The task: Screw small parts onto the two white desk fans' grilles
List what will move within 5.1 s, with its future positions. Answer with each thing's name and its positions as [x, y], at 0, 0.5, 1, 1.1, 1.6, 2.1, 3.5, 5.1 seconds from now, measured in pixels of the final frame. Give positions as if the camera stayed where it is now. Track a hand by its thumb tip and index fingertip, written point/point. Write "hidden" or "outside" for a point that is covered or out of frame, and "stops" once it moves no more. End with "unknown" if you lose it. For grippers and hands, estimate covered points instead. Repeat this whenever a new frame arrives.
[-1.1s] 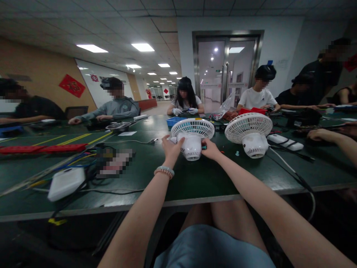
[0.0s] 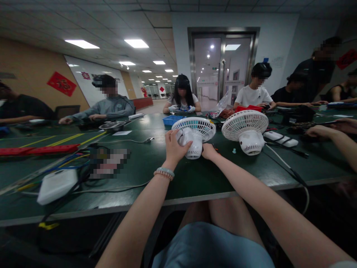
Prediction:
white desk fan with blue blades: [193, 137] [193, 137] [193, 137] [193, 137] [194, 136] [193, 136] [184, 135] [185, 132]
left hand: [191, 143]/[179, 131] [190, 143]/[179, 131] [190, 143]/[179, 131] [190, 143]/[180, 131] [191, 143]/[180, 131] [191, 143]/[180, 130] [172, 142]/[171, 143] unknown

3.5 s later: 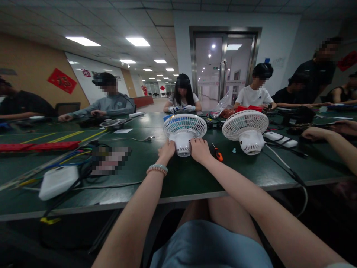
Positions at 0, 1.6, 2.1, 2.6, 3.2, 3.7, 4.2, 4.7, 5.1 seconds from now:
right hand: [195, 146]/[193, 143] [202, 146]/[199, 142] unknown

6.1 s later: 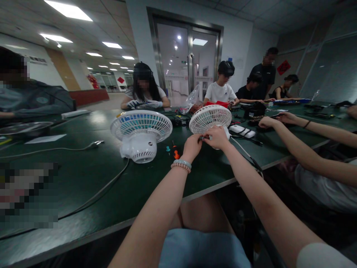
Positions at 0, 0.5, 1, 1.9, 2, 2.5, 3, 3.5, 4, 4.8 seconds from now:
right hand: [204, 140]/[204, 138] [206, 138]/[205, 136] [212, 134]/[210, 135] stops

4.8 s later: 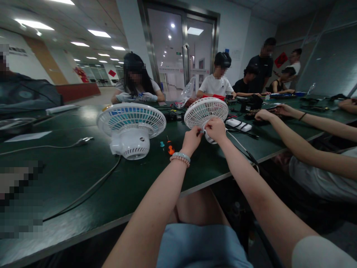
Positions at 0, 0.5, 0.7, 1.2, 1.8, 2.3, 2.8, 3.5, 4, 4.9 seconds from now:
left hand: [202, 134]/[202, 131] [202, 134]/[203, 131] [202, 134]/[203, 131] [201, 135]/[203, 131] [201, 135]/[203, 132] [189, 137]/[194, 132] [194, 142]/[199, 142] [199, 133]/[202, 132] stops
right hand: [208, 127]/[205, 129] [205, 134]/[202, 131] stops

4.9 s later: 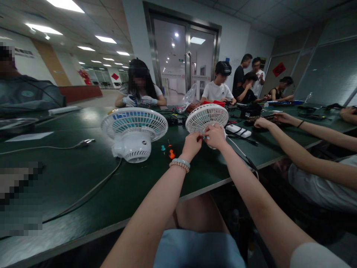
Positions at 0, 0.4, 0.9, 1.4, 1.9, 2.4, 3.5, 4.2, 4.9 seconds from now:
orange and black screwdriver: [171, 151] [171, 151] [171, 151] [171, 151] hidden hidden [185, 142] [182, 138] [182, 139]
left hand: [200, 140]/[204, 138] [201, 139]/[204, 138] [200, 139]/[204, 138] [200, 139]/[204, 139] [177, 149]/[173, 146] [174, 136]/[173, 138] [180, 142]/[181, 143] [179, 137]/[174, 129] [179, 137]/[176, 134]

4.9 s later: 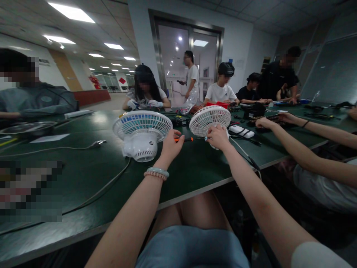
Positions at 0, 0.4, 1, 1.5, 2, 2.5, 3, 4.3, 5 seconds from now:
pale blue plastic knob: [206, 138] [206, 138] [207, 138] [207, 138] [205, 138] [207, 133] [208, 130] [205, 137] [205, 138]
right hand: [207, 139]/[207, 138] [207, 139]/[207, 138] [206, 140]/[207, 138] [206, 140]/[207, 138] [205, 139]/[207, 137] [206, 134]/[206, 132] [208, 131]/[206, 129] [205, 139]/[206, 137] [206, 140]/[207, 138]

